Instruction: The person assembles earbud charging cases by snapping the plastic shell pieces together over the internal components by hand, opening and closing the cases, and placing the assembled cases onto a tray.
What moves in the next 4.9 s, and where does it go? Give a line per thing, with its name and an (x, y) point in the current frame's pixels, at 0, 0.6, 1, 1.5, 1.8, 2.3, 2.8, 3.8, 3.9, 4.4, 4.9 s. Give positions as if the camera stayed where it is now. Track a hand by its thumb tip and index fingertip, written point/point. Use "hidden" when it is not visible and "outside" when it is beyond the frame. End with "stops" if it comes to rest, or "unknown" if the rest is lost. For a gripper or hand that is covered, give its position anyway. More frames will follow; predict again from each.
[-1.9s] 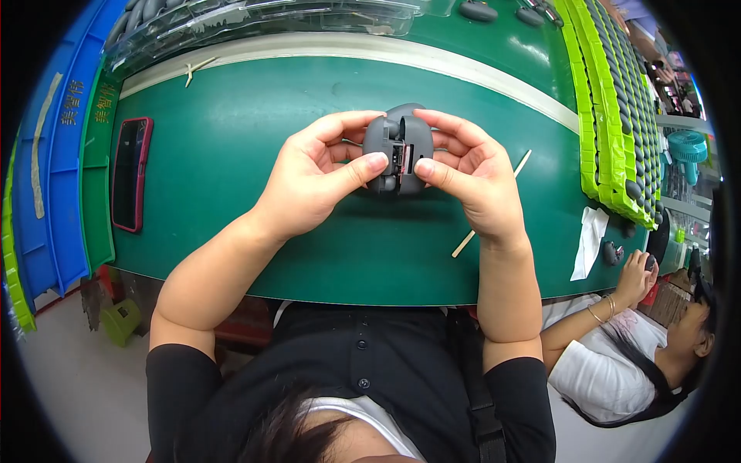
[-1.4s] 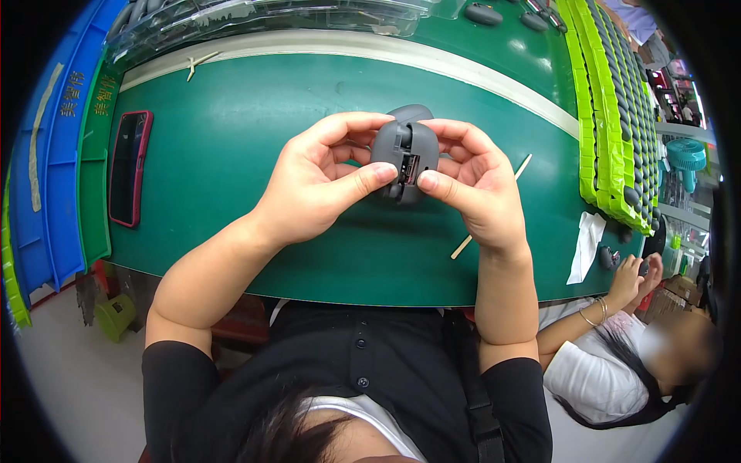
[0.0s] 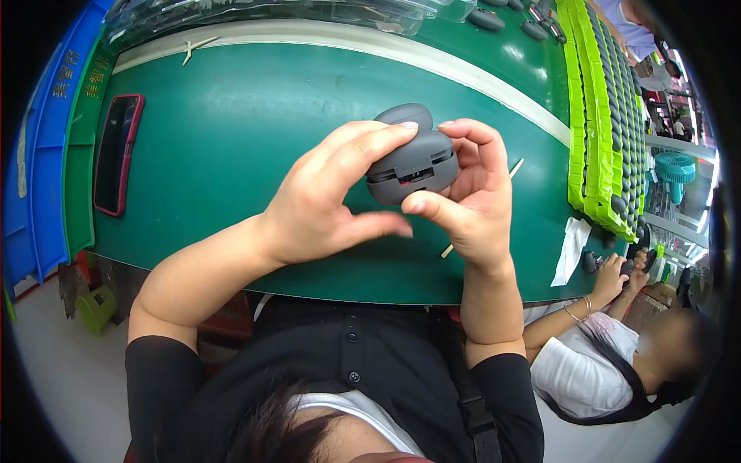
gray earbud case lid and electronics assembly: (409, 152) (417, 151) (415, 160) (419, 164) (423, 161) (423, 160) (420, 154) (420, 154) (424, 154) (416, 159) (418, 171)
gray earbud case bottom shell: (416, 184) (405, 180) (389, 176) (390, 176) (387, 175) (391, 177) (387, 171) (385, 170) (387, 169) (386, 171) (394, 185)
left hand: (398, 212)/(414, 127) (395, 206)/(415, 124) (388, 196)/(404, 117) (390, 197)/(403, 110) (386, 196)/(399, 106) (388, 198)/(403, 115) (390, 186)/(395, 108) (388, 188)/(390, 103) (388, 188)/(389, 103) (388, 191)/(394, 108) (393, 203)/(407, 122)
right hand: (405, 204)/(443, 113) (410, 207)/(435, 132) (429, 180)/(432, 143) (419, 192)/(428, 146) (424, 192)/(437, 147) (428, 184)/(435, 145) (424, 176)/(431, 141) (422, 176)/(436, 140) (424, 178)/(436, 141) (418, 184)/(430, 148) (423, 193)/(428, 151)

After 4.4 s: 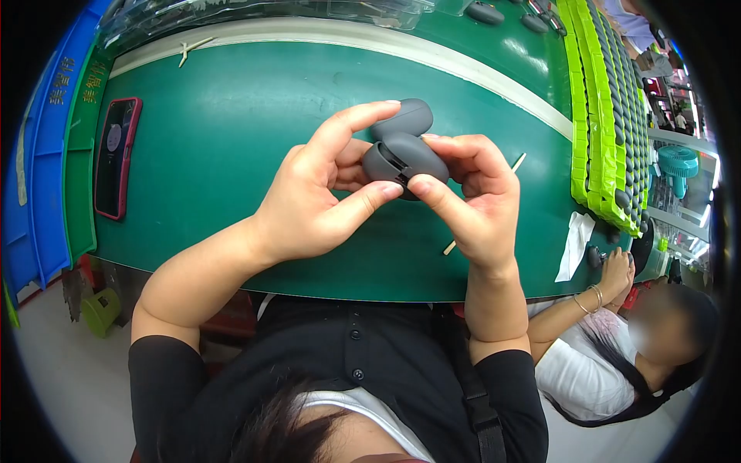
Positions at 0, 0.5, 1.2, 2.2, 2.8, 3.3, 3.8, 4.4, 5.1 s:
gray earbud case lid and electronics assembly: (415, 156) (417, 168) (415, 157) (416, 156) (418, 155) (474, 165) (511, 171) (403, 149) (397, 124)
gray earbud case bottom shell: (384, 169) (392, 183) (410, 187) (412, 188) (415, 187) (483, 190) (519, 187) (403, 166) (393, 162)
left hand: (387, 189)/(390, 104) (392, 202)/(404, 118) (390, 216)/(413, 131) (390, 208)/(411, 125) (392, 215)/(410, 128) (381, 223)/(406, 137) (393, 201)/(409, 186) (389, 182)/(384, 127) (372, 166)/(358, 123)
right hand: (418, 181)/(429, 144) (422, 191)/(427, 148) (414, 214)/(437, 145) (400, 233)/(441, 120) (421, 227)/(477, 119) (575, 168)/(453, 142) (561, 133)/(528, 162) (418, 172)/(423, 126) (401, 186)/(443, 150)

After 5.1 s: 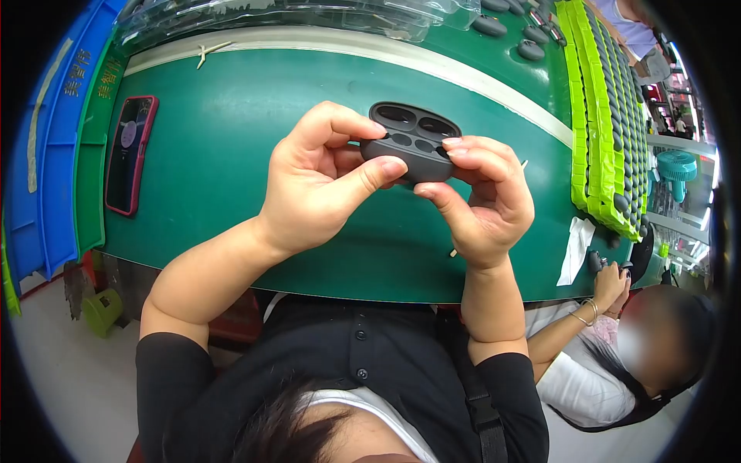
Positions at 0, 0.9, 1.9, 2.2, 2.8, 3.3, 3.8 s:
gray earbud case lid and electronics assembly: (413, 130) (412, 145) (430, 158) (646, 155) hidden hidden hidden
gray earbud case bottom shell: (409, 163) (410, 168) (425, 172) (643, 163) hidden hidden hidden
gray earbud case lid and electronics assembly: (530, 51) (530, 51) (530, 51) (530, 51) (530, 51) (530, 52) (429, 151)
left hand: (390, 167)/(379, 127) (396, 166)/(386, 98) (404, 179)/(413, 130) outside outside (441, 226)/(473, 220) (428, 175)/(432, 151)
right hand: (415, 187)/(454, 153) (421, 202)/(440, 119) (424, 192)/(438, 132) (638, 168)/(651, 148) (596, 106)/(598, 96) (531, 39)/(523, 43) (449, 160)/(440, 132)

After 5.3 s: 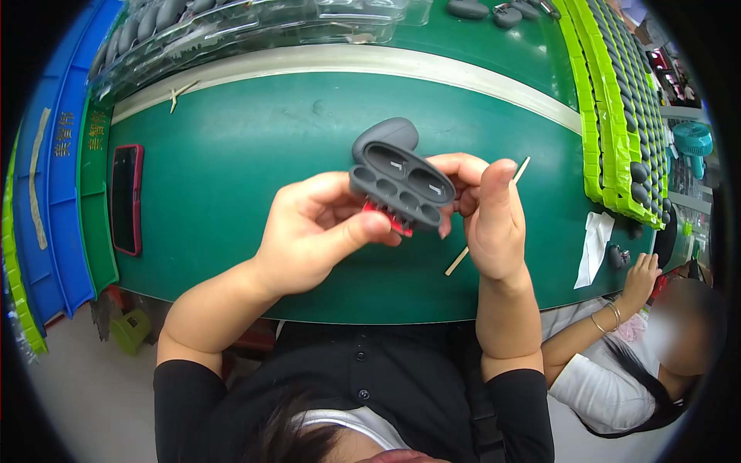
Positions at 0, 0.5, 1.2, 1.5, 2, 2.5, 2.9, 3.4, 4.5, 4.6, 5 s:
gray earbud case lid and electronics assembly: (401, 188) (390, 180) (384, 185) (364, 172) (379, 173) (376, 174) (369, 168) (373, 169) (390, 178) (396, 185) (395, 183)
gray earbud case bottom shell: hidden hidden hidden hidden (635, 121) (583, 95) (452, 138) (425, 164) (393, 214) (396, 224) (395, 217)
left hand: (383, 223)/(393, 199) (380, 206)/(384, 176) (371, 209)/(364, 150) (361, 192)/(359, 134) (366, 191)/(367, 135) (367, 192)/(370, 134) (356, 177)/(360, 134) (361, 177)/(364, 137) (387, 239)/(383, 156) (384, 244)/(386, 162) (378, 238)/(386, 165)
right hand: (505, 154)/(414, 177) (454, 179)/(419, 161) (388, 213)/(419, 132) (660, 109)/(658, 96) (633, 133)/(635, 115) (610, 103)/(578, 62) (479, 162)/(466, 107) (432, 178)/(427, 127) (392, 242)/(413, 131) (401, 252)/(419, 134) (405, 235)/(414, 166)

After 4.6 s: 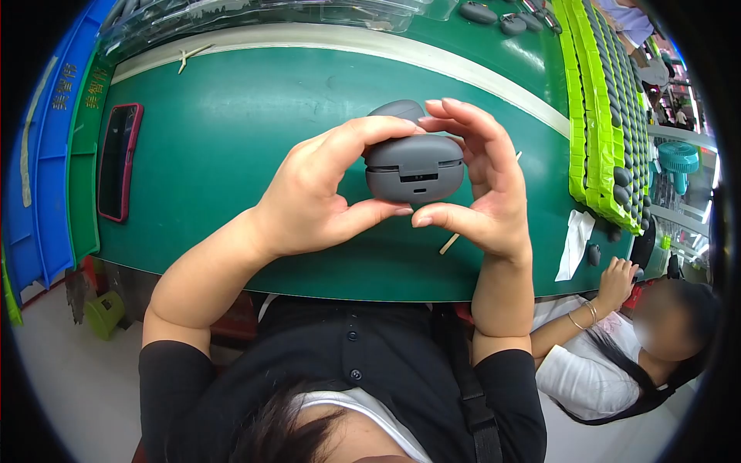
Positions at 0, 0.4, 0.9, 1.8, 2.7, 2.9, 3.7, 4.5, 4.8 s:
gray earbud case lid and electronics assembly: (415, 153) (414, 152) (409, 160) (428, 151) (399, 119) (399, 124) (401, 134) (575, 120) (628, 150)
gray earbud case bottom shell: (416, 186) (413, 181) (409, 188) (427, 174) (397, 154) (397, 159) (401, 160) (570, 130) (626, 156)
left hand: (397, 208)/(415, 127) (391, 203)/(412, 130) (399, 211)/(407, 138) (407, 191)/(407, 145) (379, 160)/(357, 110) (379, 169)/(361, 124) (386, 159)/(365, 91) (411, 186)/(405, 96) (397, 174)/(411, 153)
right hand: (417, 214)/(445, 108) (417, 202)/(436, 134) (364, 257)/(421, 122) (457, 156)/(438, 128) (406, 183)/(451, 137) (404, 186)/(443, 148) (440, 182)/(443, 103) (556, 148)/(573, 104) (633, 154)/(629, 143)

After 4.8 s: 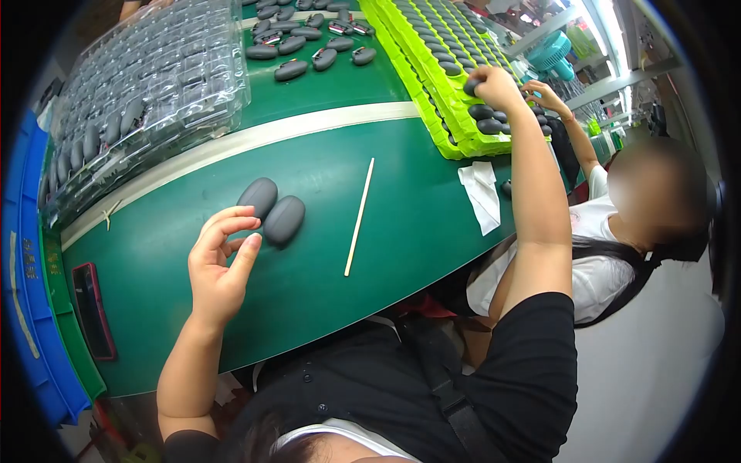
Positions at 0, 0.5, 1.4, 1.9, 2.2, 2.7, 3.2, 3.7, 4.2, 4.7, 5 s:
gray earbud case lid and electronics assembly: (364, 56) (363, 55) (262, 226) (264, 229) (270, 237) (267, 229) stops
left hand: (255, 238)/(256, 220) (256, 235)/(258, 227) (260, 244)/(256, 225) (268, 252)/(258, 227) (268, 259)/(263, 233) (267, 259)/(259, 240) (261, 243)/(263, 232) (265, 247)/(261, 230) (260, 250)/(236, 196) (260, 250)/(244, 209) (267, 253)/(244, 206)
right hand: (479, 84)/(471, 78) (351, 63)/(368, 35) (269, 204)/(259, 177) (269, 226)/(263, 203) (301, 188)/(268, 197) (303, 177)/(270, 207) (285, 198)/(265, 203) (283, 196)/(268, 204) (269, 247)/(255, 196) (269, 246)/(250, 192) (271, 245)/(254, 190)

